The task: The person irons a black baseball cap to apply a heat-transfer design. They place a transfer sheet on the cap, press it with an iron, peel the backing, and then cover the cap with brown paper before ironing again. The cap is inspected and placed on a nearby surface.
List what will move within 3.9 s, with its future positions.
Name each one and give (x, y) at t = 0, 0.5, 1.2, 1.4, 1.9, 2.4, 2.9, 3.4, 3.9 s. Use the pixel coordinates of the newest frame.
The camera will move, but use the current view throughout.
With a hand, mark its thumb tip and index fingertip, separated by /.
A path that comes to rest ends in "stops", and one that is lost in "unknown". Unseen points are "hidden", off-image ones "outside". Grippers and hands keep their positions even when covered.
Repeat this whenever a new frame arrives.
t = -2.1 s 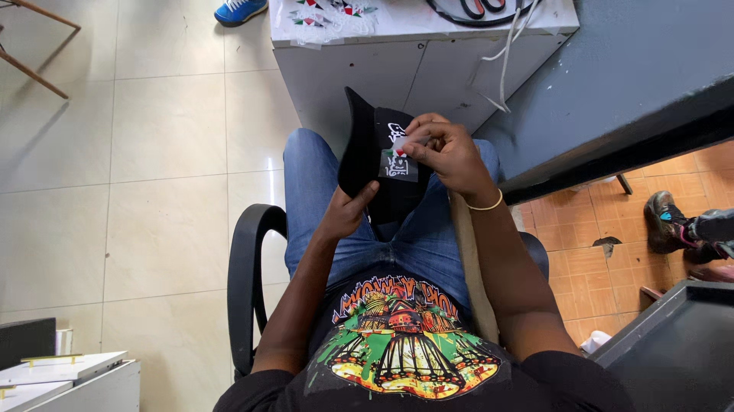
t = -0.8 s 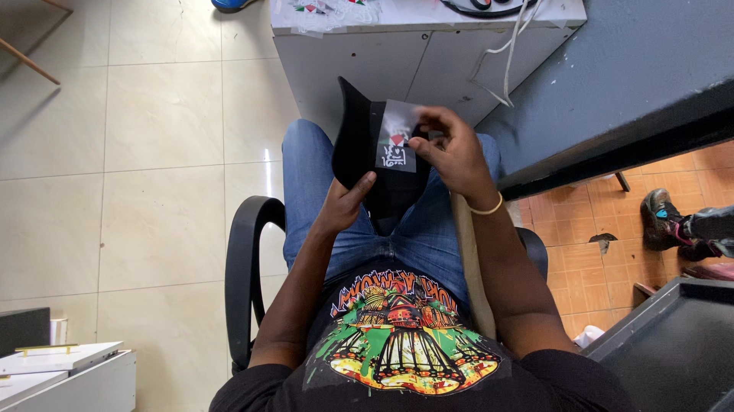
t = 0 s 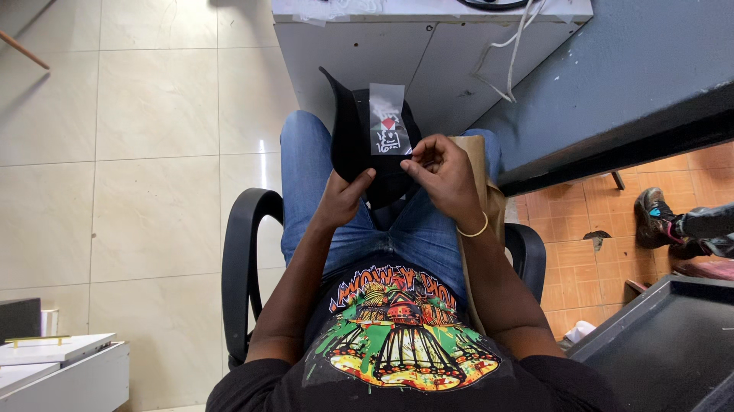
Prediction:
black baseball cap: (373, 140) (372, 144) (380, 147) (378, 148) (376, 154) (356, 135) (356, 133) (358, 130) (340, 120)
translucent transfer sheet: (390, 119) (387, 126) (394, 127) (393, 128) (381, 133) (356, 119) (350, 124) (345, 123) (333, 116)
left hand: (368, 175)/(373, 153) (367, 177)/(371, 156) (368, 180)/(372, 157) (369, 177)/(373, 152) (302, 179)/(374, 143) (335, 168)/(355, 139) (361, 193)/(343, 151) (350, 191)/(335, 153) (354, 186)/(338, 147)
right hand: (403, 162)/(415, 153) (404, 152)/(405, 148) (406, 145)/(407, 141) (400, 168)/(406, 153) (396, 164)/(399, 151) (389, 166)/(398, 147) (386, 163)/(392, 142) outside outside

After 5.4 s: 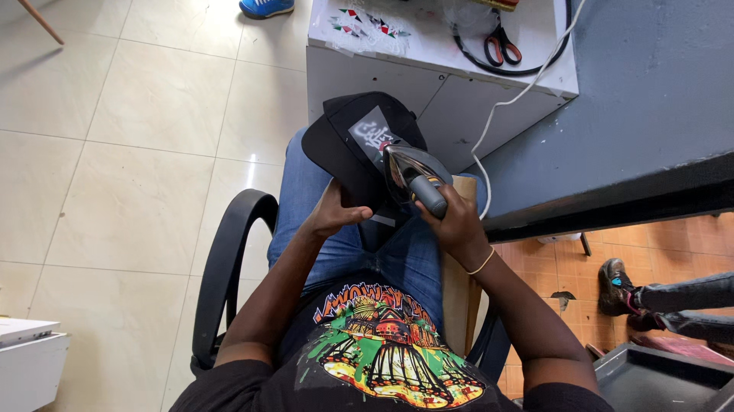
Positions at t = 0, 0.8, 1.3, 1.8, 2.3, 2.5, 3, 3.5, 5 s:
gray corded clothes iron: (415, 176) (416, 181) (416, 183) (415, 184) (415, 185) (416, 182) (418, 179) (415, 181) (406, 190)
left hand: (369, 209)/(364, 159) (376, 221)/(371, 163) (374, 227)/(369, 167) (375, 231)/(370, 171) (364, 224)/(361, 170) (366, 216)/(361, 162) (360, 205)/(361, 159) (360, 212)/(358, 162) (360, 227)/(362, 174)
right hand: (411, 200)/(432, 197) (418, 207)/(437, 206) (416, 207)/(434, 206) (417, 208)/(435, 209) (415, 210)/(435, 210) (425, 205)/(442, 207) (422, 206)/(442, 208) (412, 205)/(432, 204) (412, 202)/(427, 211)

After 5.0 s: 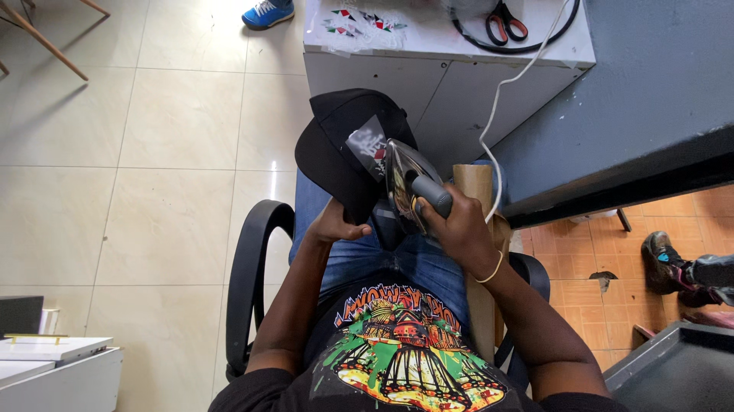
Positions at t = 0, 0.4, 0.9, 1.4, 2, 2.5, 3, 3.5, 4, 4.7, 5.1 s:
black baseball cap: (352, 149) (356, 151) (374, 160) (373, 161) (380, 169) (387, 182) (391, 183) (393, 188) (388, 186) (380, 171) (380, 176)
translucent transfer sheet: (368, 145) (372, 146) (389, 154) (383, 157) (391, 165) (402, 170) (405, 179) (411, 182) (409, 177) (464, 133) (473, 138)
gray corded clothes iron: (413, 187) (417, 185) (563, 18) outside (544, 10) stops
left hand: (372, 228)/(369, 175) (373, 222)/(367, 168) (377, 223)/(375, 178) (366, 219)/(367, 180) (348, 193)/(368, 187) (358, 208)/(373, 174) (358, 204)/(379, 174) (363, 205)/(383, 175) (363, 205)/(381, 173) (345, 226)/(376, 172) (347, 218)/(370, 168)
right hand: (420, 198)/(437, 206) (424, 188)/(441, 199) (619, 8)/(579, 32) outside outside (406, 160)/(406, 153) (412, 171)/(412, 171) (417, 172)/(417, 172) (420, 174)/(420, 178) (470, 135)/(473, 135) (482, 137)/(488, 136)

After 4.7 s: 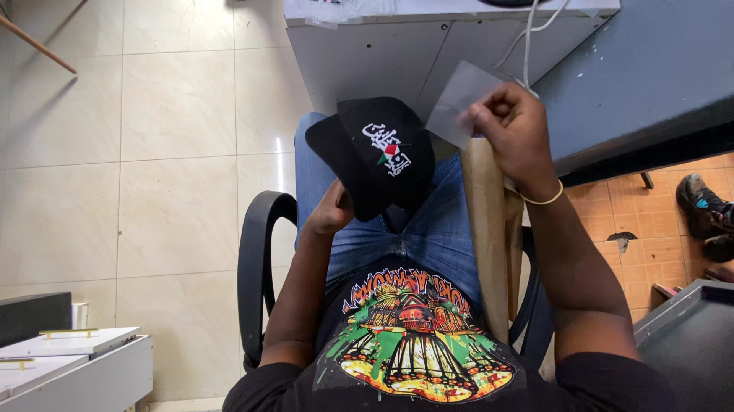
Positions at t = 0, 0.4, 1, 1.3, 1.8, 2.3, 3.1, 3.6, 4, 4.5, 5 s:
black baseball cap: (373, 154) (374, 159) (361, 148) (364, 147) (378, 137) (369, 139) (342, 131) (345, 134) (343, 136) (369, 141) (390, 170)
translucent transfer sheet: (462, 105) (474, 108) (468, 99) (463, 89) (472, 46) (442, 25) (456, 45) (437, 19) (482, 110) (531, 210) hidden
brown paper sheet: (491, 235) (491, 235) (491, 235) (491, 235) (491, 235) (491, 235) (491, 235) (491, 235) (491, 235) (493, 230) (499, 206)
left hand: (339, 217)/(369, 155) (341, 207)/(363, 150) (370, 215)/(374, 163) (379, 217)/(386, 165) (391, 222)/(403, 169) (375, 220)/(387, 168) (350, 211)/(362, 161) (349, 211)/(363, 162) (342, 209)/(358, 164) (358, 212)/(380, 172) (355, 216)/(382, 179)
right hand: (469, 108)/(473, 108) (484, 107)/(491, 105) (478, 97)/(484, 96) (473, 90)/(478, 86) (478, 45)/(484, 33) (446, 8)/outside (461, 47)/(474, 34) (432, 3)/outside (469, 40)/(480, 17) (513, 228)/(533, 221) (543, 162)/(546, 165)

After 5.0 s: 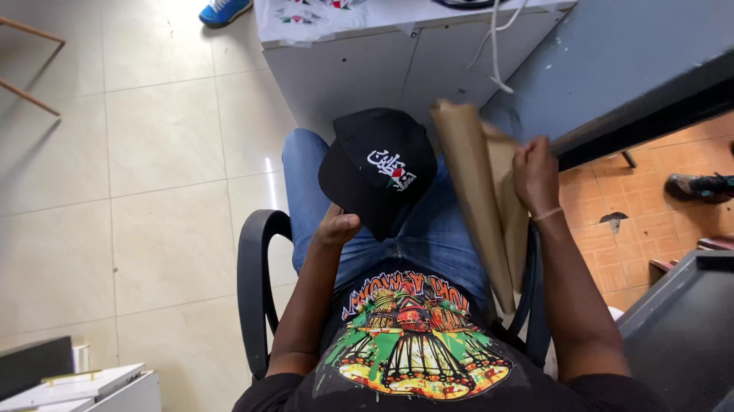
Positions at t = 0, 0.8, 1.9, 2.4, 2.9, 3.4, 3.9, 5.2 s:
black baseball cap: (377, 169) (358, 166) (336, 163) (329, 160) (340, 164) (344, 162) (353, 161) (353, 164)
gray corded clothes iron: hidden hidden outside outside (409, 191) (409, 187) stops
brown paper sheet: (487, 195) (402, 152) (404, 175) (393, 172) (397, 167) (396, 155) stops
left hand: (348, 219)/(370, 179) (361, 190)/(377, 165) (355, 169)/(356, 161) (349, 169)/(350, 158) (362, 171)/(360, 171) (368, 194)/(360, 189) (384, 199)/(383, 180) (384, 202)/(378, 187)
right hand: (524, 149)/(528, 151) (375, 173)/(391, 182) outside outside (412, 213)/(424, 201) (411, 214)/(421, 207) (412, 208)/(427, 203) (417, 207)/(431, 202)

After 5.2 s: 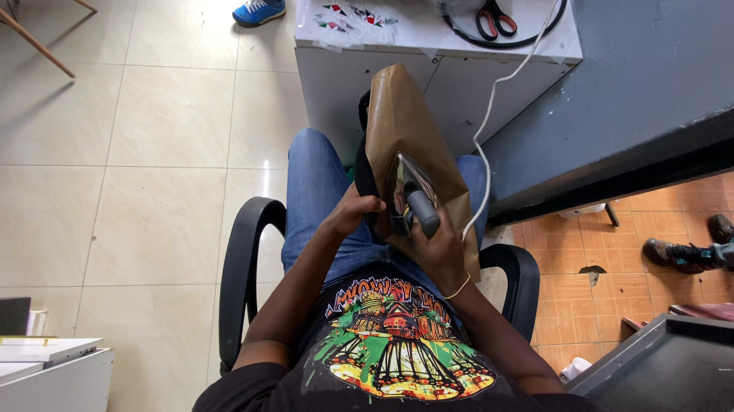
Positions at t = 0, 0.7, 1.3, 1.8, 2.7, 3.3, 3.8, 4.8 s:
black baseball cap: (365, 166) (357, 165) (357, 162) (363, 171) (355, 171) (353, 173) (345, 170) (349, 169)
brown paper sheet: (414, 160) (410, 164) (411, 163) (409, 159) (401, 153) (400, 153) (393, 153) (391, 158)
left hand: (387, 207)/(384, 191) (372, 198)/(372, 203) (369, 193)/(374, 199) (386, 213)/(377, 200) (387, 213)/(385, 183) (386, 215)/(381, 166) (374, 208)/(375, 170) (378, 209)/(380, 180)

